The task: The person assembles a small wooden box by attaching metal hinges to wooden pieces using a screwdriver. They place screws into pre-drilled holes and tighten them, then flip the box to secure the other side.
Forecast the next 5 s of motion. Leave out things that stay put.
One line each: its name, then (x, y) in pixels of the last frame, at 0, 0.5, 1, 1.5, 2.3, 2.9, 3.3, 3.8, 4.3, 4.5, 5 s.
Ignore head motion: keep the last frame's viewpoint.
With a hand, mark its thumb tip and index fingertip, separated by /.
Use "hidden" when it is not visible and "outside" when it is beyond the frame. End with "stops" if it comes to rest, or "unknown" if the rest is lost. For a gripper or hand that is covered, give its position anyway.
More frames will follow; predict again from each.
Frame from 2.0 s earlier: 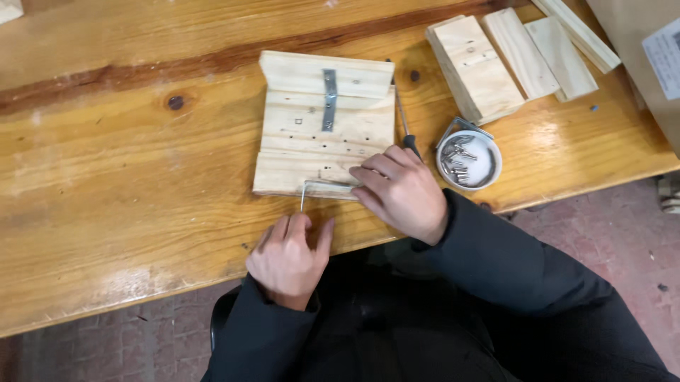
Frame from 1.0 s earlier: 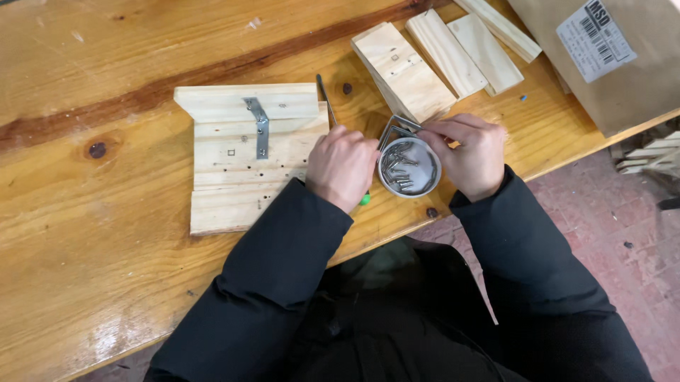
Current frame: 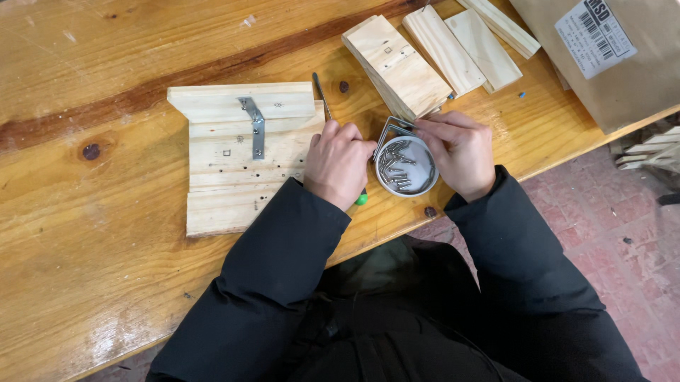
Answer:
screwdriver with black and green handle: (325, 108) (325, 108) (325, 108) (325, 108) (318, 154) (322, 181) (289, 193) (260, 144) (225, 149) (203, 155) (167, 170)
square wooden board with drilled holes: (255, 174) (255, 174) (255, 174) (255, 174) (255, 174) (266, 186) (275, 201) stops
narrow wooden piece with attached metal bracket: (244, 102) (244, 102) (244, 102) (244, 102) (244, 102) (227, 128) (222, 149) (203, 157) (185, 169) stops
small metal screw: (258, 154) (258, 154) (258, 154) (258, 154) (258, 154) (258, 154) (258, 154) (258, 154) (258, 154) (259, 187) (256, 188)
left hand: (368, 156)/(370, 158) (364, 155)/(369, 151) (377, 137)/(388, 132) (374, 137)/(390, 121) (262, 185)/(237, 142) (282, 204)/(245, 167) (284, 229)/(251, 184) (270, 225)/(253, 186) (268, 222)/(261, 185) stops
right hand: (419, 129)/(412, 123) (433, 120)/(438, 109) (417, 121)/(431, 82) (417, 119)/(433, 85) (340, 193)/(346, 166) (383, 160)/(415, 120) (350, 144)/(370, 92) (298, 112)/(337, 47) (249, 126)/(275, 55) (224, 112)/(250, 52) (212, 125)/(160, 71)

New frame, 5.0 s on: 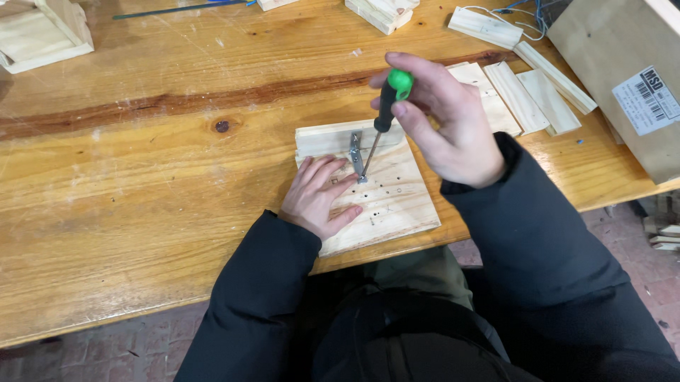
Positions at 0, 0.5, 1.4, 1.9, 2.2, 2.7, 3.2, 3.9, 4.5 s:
right hand: (398, 106)/(391, 62) (396, 81)/(409, 56) (389, 102)/(418, 71) (412, 98)/(412, 67) (415, 94)/(414, 69) (388, 108)/(413, 72) (387, 101)/(401, 78) (380, 104)/(387, 77) (388, 107)/(392, 82)

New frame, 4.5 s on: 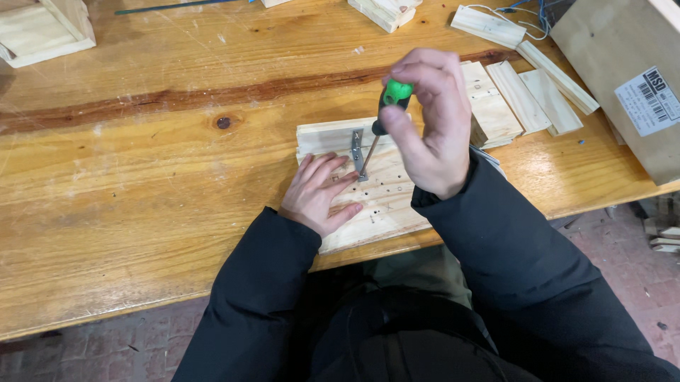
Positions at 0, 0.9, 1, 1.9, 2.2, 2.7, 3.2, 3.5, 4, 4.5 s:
screwdriver with black and green handle: (379, 127) (458, 115) (478, 123) (426, 170) (426, 170) (426, 170) (426, 170) (426, 170) (426, 170) (488, 135)
small metal screw: (361, 174) (364, 171) (368, 172) (424, 196) (449, 216) (469, 199) (472, 185) hidden hidden hidden
left hand: (360, 206)/(357, 177) (363, 178)/(364, 162) (365, 177)/(369, 170) (415, 199)/(424, 201) (439, 213)/(446, 215) (431, 213)/(446, 197) (364, 199)/(362, 195) (358, 192)/(355, 187) (355, 193)/(348, 181) (357, 192)/(347, 178)
right hand: (390, 102)/(395, 77) (506, 103)/(530, 68) (528, 125)/(558, 92) (450, 214)/(450, 209) (451, 216)/(451, 209) (477, 198)/(479, 198) (478, 185)/(478, 183) (470, 190)/(469, 186) (435, 206)/(442, 190) (525, 133)/(570, 107)

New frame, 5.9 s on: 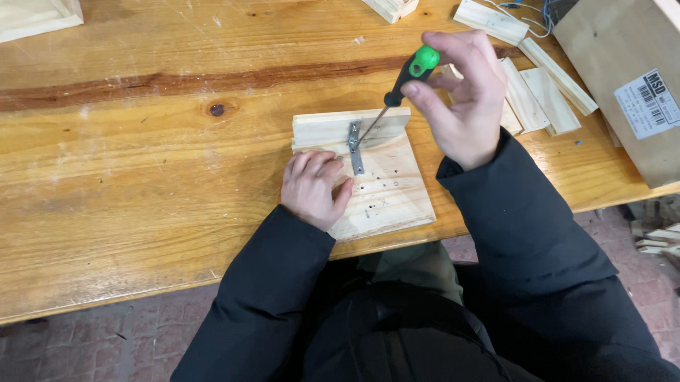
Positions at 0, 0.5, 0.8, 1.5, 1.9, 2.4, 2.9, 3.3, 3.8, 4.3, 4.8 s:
screwdriver with black and green handle: (393, 99) (384, 96) (387, 93) (382, 86) (384, 91) (386, 87) (391, 87) (386, 85) (387, 88) (386, 86) (387, 80)
right hand: (403, 81)/(425, 40) (393, 70)/(406, 33) (396, 69)/(407, 33) (406, 49)/(411, 15) (404, 50)/(406, 23) (397, 54)/(417, 20) (428, 50)/(422, 19) (422, 57)/(416, 18) (403, 47)/(418, 20) (431, 47)/(420, 18) (405, 38)/(415, 7)

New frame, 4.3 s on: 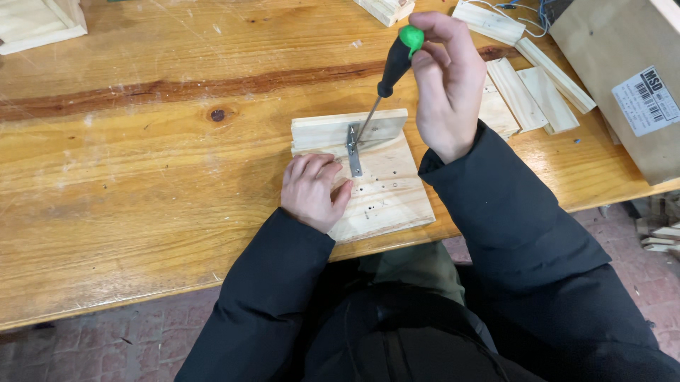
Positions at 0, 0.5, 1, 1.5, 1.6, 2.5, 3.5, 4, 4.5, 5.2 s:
screwdriver with black and green handle: (384, 89) (384, 83) (382, 82) (382, 83) (382, 84) (374, 81) (370, 85) (505, 130) (469, 152) (438, 163)
small metal screw: (355, 149) (353, 148) (353, 148) (353, 147) (354, 147) (352, 148) (355, 151) (352, 151) (360, 154) (377, 176)
left hand: (349, 182)/(339, 168) (349, 182)/(339, 169) (349, 182)/(339, 169) (349, 183)/(339, 168) (348, 182)/(339, 168) (348, 182)/(340, 169) (349, 180)/(341, 164) (350, 157)/(349, 154) (360, 161)/(360, 157) (378, 182)/(374, 176)
right hand: (426, 50)/(414, 22) (399, 42)/(409, 12) (408, 46)/(409, 8) (408, 43)/(410, 8) (398, 45)/(409, 11) (393, 59)/(390, 14) (384, 59)/(371, 7) (494, 117)/(525, 84) (453, 167)/(486, 169) (416, 190)/(427, 175)

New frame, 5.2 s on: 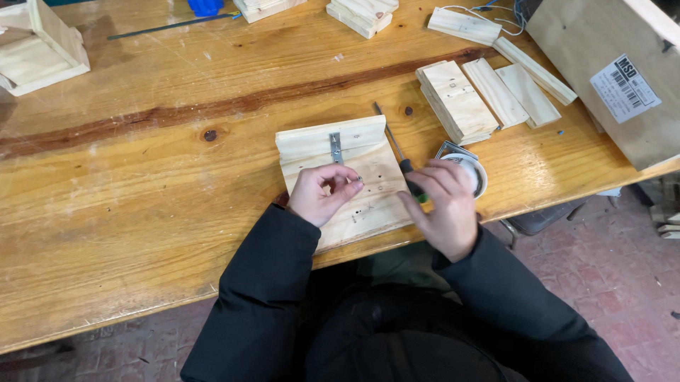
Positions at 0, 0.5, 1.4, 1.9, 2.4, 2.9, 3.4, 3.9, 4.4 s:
screwdriver with black and green handle: (404, 161) (404, 161) (404, 161) (404, 161) (404, 161) (404, 161) (404, 161) (409, 159) (423, 172)
square wooden board with drilled holes: (347, 190) (347, 190) (347, 190) (347, 179) (327, 137) (321, 110) stops
narrow wooden piece with attached metal bracket: (331, 138) (331, 138) (331, 138) (342, 123) (381, 122) (377, 163) (332, 162) (302, 152) (298, 154)
small metal screw: (360, 180) (371, 196) hidden hidden hidden hidden hidden hidden hidden
left hand: (362, 186)/(358, 181) (369, 200)/(368, 197) (373, 241)/(366, 207) (365, 226)/(363, 197) (350, 185)/(344, 156) (334, 134)/(327, 119) (337, 157)/(347, 132) (293, 151)/(309, 139) (291, 149)/(299, 132)
right hand: (399, 191)/(408, 176) (375, 194)/(375, 193) (351, 147)/(351, 114) (350, 128)/(348, 107) (398, 129)/(397, 105) (389, 166)/(389, 145) (359, 136)/(354, 116) (411, 181)/(417, 163) (431, 186)/(431, 167)

